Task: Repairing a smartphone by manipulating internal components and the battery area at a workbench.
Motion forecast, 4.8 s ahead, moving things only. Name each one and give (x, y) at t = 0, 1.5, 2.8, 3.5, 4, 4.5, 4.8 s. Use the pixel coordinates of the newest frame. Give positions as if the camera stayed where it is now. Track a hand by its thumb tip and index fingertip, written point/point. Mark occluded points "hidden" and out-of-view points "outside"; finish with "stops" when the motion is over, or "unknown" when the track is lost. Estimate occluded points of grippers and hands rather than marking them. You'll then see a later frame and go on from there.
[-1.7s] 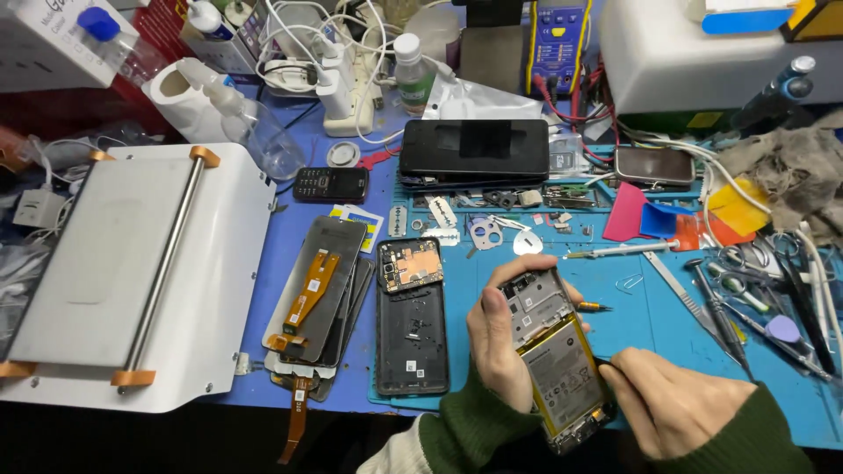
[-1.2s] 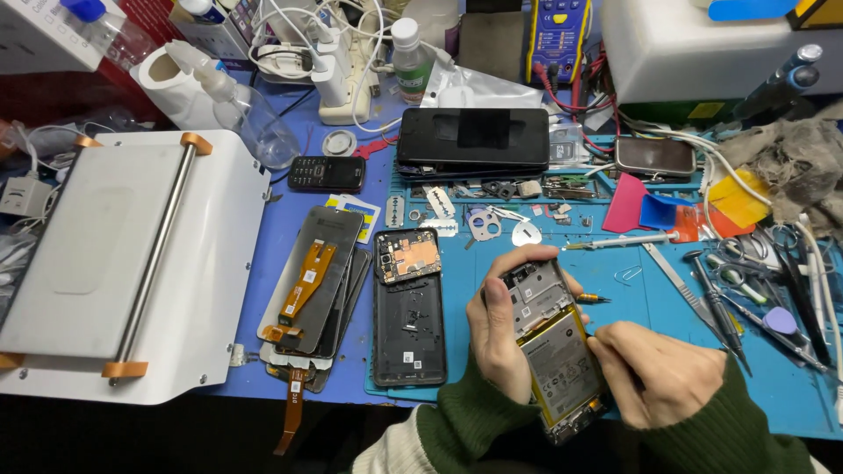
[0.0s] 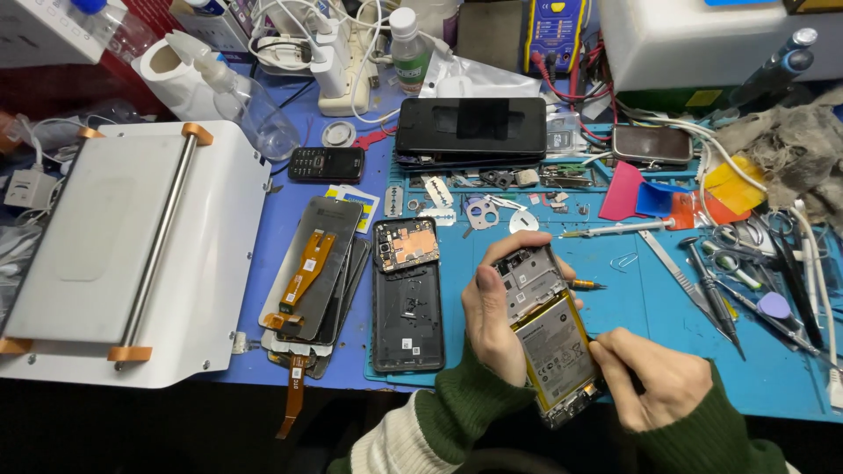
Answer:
opened smartphone with yellow-edged battery: (549, 334) (543, 336) (544, 336) (548, 338) (549, 339) (544, 320) (550, 312)
flat black pry tool: (593, 340) hidden (591, 341) (586, 323) (593, 334) (600, 345) (601, 346)
left hand: (483, 267)/(546, 242) (487, 274)/(544, 243) (495, 273)/(549, 244) (492, 276)/(550, 246) (493, 274)/(550, 246) (493, 269)/(545, 237) (499, 261)/(548, 235)
right hand: (596, 346)/(600, 370) (585, 328)/(594, 354) (595, 351)/(609, 376) (590, 321)/(614, 335) (592, 330)/(613, 358) (607, 350)/(615, 375) (609, 348)/(614, 369)

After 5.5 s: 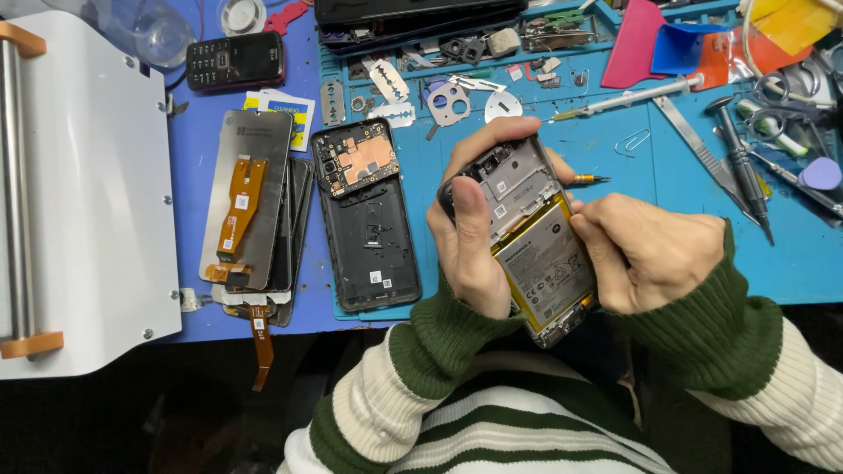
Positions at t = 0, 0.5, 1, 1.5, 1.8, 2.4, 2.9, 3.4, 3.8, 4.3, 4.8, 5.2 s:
opened smartphone with yellow-edged battery: (529, 241) (528, 236) (527, 242) (521, 244) (533, 250) (525, 259) (527, 259) (523, 256) (525, 259) (522, 255) stops
flat black pry tool: (592, 242) (589, 234) (571, 204) (594, 208) (621, 211) (616, 213) (617, 219) (615, 256) (621, 209) (605, 190) (564, 181) (571, 201)
left hand: (461, 184)/(530, 130) (450, 175)/(526, 124) (459, 184)/(524, 131) (452, 190)/(524, 129) (453, 171)/(539, 112) (456, 187)/(534, 124) (454, 189)/(533, 128) (454, 179)/(530, 121) (461, 184)/(529, 122) (451, 184)/(525, 122) stops
right hand: (585, 216)/(584, 230) (601, 241)/(607, 268) (583, 209)/(591, 234) (575, 203)/(585, 227) (585, 205)/(588, 224) (574, 208)/(589, 231) (577, 212)/(589, 235) (587, 237)/(591, 263) (575, 202)/(590, 226) (566, 210)/(585, 191) (576, 188)/(569, 205) (572, 202)/(565, 218)

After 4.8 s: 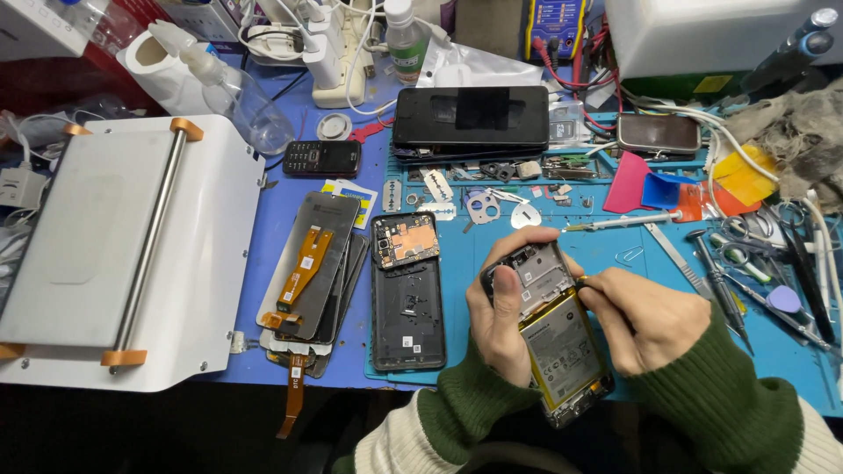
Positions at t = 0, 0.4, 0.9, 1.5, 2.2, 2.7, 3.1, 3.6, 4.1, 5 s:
opened smartphone with yellow-edged battery: (551, 334) (547, 333) (547, 321) (549, 319) (549, 315) (559, 327) (547, 333) (542, 331) (548, 333) (547, 324)
flat black pry tool: (581, 284) (586, 302) (593, 324) (595, 315) (614, 328) (629, 320) (592, 313) (585, 311) (584, 302) (582, 287)
right hand: (590, 291)/(585, 305) (587, 301)/(582, 315) (601, 328)/(601, 345) (607, 315)/(604, 326) (640, 353)/(625, 307) (611, 322)/(615, 313) (592, 317)/(602, 335) (596, 313)/(591, 330) (576, 296)/(583, 310) (591, 291)/(589, 304)

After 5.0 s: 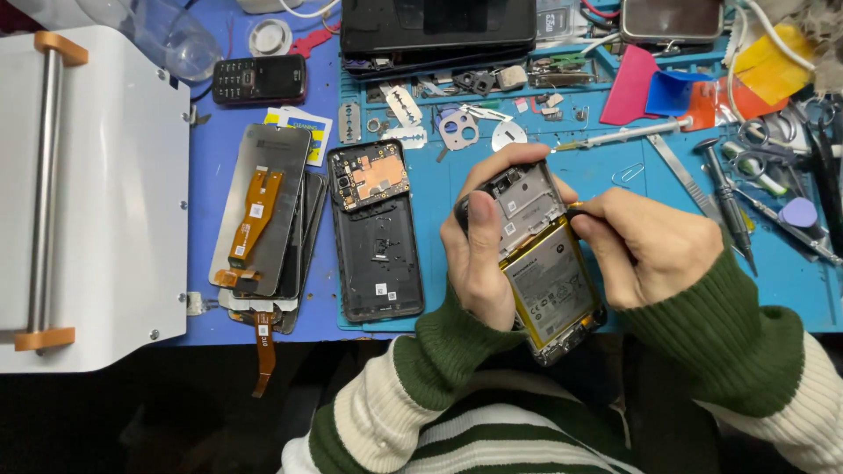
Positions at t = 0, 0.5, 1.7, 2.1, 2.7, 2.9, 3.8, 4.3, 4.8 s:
opened smartphone with yellow-edged battery: (536, 262) (537, 255) (507, 241) (524, 241) (541, 240) (532, 251) (532, 271) (523, 264) (529, 246)
flat black pry tool: (576, 212) (586, 228) (615, 237) stops
clear spray bottle: (174, 39) (174, 39) (174, 39) outside outside (805, 185) (666, 318) (722, 331) outside
left hand: (479, 196)/(541, 157) (481, 194)/(545, 154) (491, 185)/(495, 124) (555, 184)/(530, 119) (562, 191)/(527, 113) (540, 192)/(496, 130) (502, 224)/(493, 144) (488, 215)/(483, 143) (511, 181)/(493, 114)
right hand: (586, 216)/(583, 231) (597, 231)/(598, 247) (284, 4)/outside outside outside outside/(819, 85) (641, 320)/(633, 269) (682, 341)/(652, 257) outside

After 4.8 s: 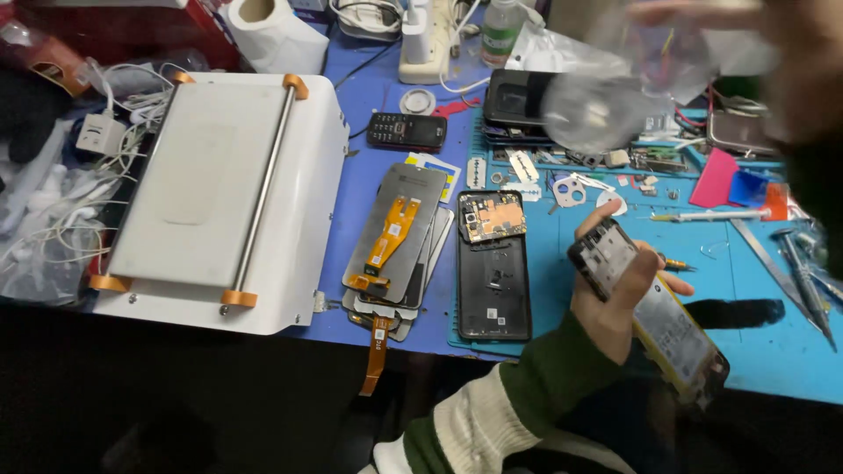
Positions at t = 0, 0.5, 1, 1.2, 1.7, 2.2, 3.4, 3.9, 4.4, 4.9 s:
opened smartphone with yellow-edged battery: (652, 312) (654, 311) (656, 310) (659, 311) (677, 309) (676, 315) (666, 321) (665, 321) (659, 315) (668, 311)
flat black pry tool: (734, 313) (734, 313) (734, 313) (734, 313) (733, 316) (737, 326) (706, 324) (701, 312) (695, 332) (694, 311)
clear spray bottle: (626, 82) (352, 31) (358, 61) stops
left hand: (649, 253)/(618, 199) (649, 272)/(606, 217) (599, 248)/(627, 203) (638, 247)/(633, 206) (648, 252)/(643, 198) (600, 248)/(648, 204) (586, 244)/(663, 222) (587, 246)/(661, 223) (586, 247)/(655, 227) (596, 243)/(666, 225)
right hand: (797, 41)/(772, 23) outside (363, 36)/outside (610, 124)/(627, 117) (717, 321)/(718, 319) (708, 326)/(707, 325) (711, 329)/(719, 348) (701, 321)/(704, 334) (698, 336)/(724, 362) (701, 314)/(706, 333)

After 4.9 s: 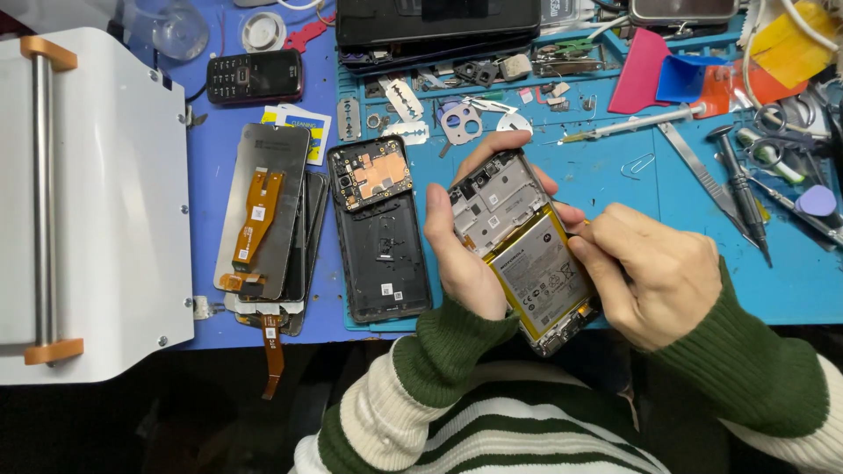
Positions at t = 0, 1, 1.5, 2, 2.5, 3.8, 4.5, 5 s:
opened smartphone with yellow-edged battery: (524, 252) (524, 251) (529, 255) (531, 258) (528, 258) (536, 268) (537, 271) (531, 264)
flat black pry tool: (572, 234) (572, 233) (571, 225) (577, 235) (583, 232) (559, 209) (570, 213) (568, 219)
left hand: (432, 183)/(522, 141) (436, 182)/(530, 140) (438, 189)/(527, 145) (440, 184)/(535, 145) (442, 189)/(540, 149) (442, 188)/(535, 147) (447, 192)/(539, 152) (437, 193)/(530, 151)
right hand: (581, 235)/(589, 254) (582, 234)/(583, 252) (576, 232)/(586, 252) (588, 239)/(595, 256) (599, 236)/(611, 251) (570, 211)/(587, 231) (579, 218)/(601, 243) (577, 225)/(593, 251)

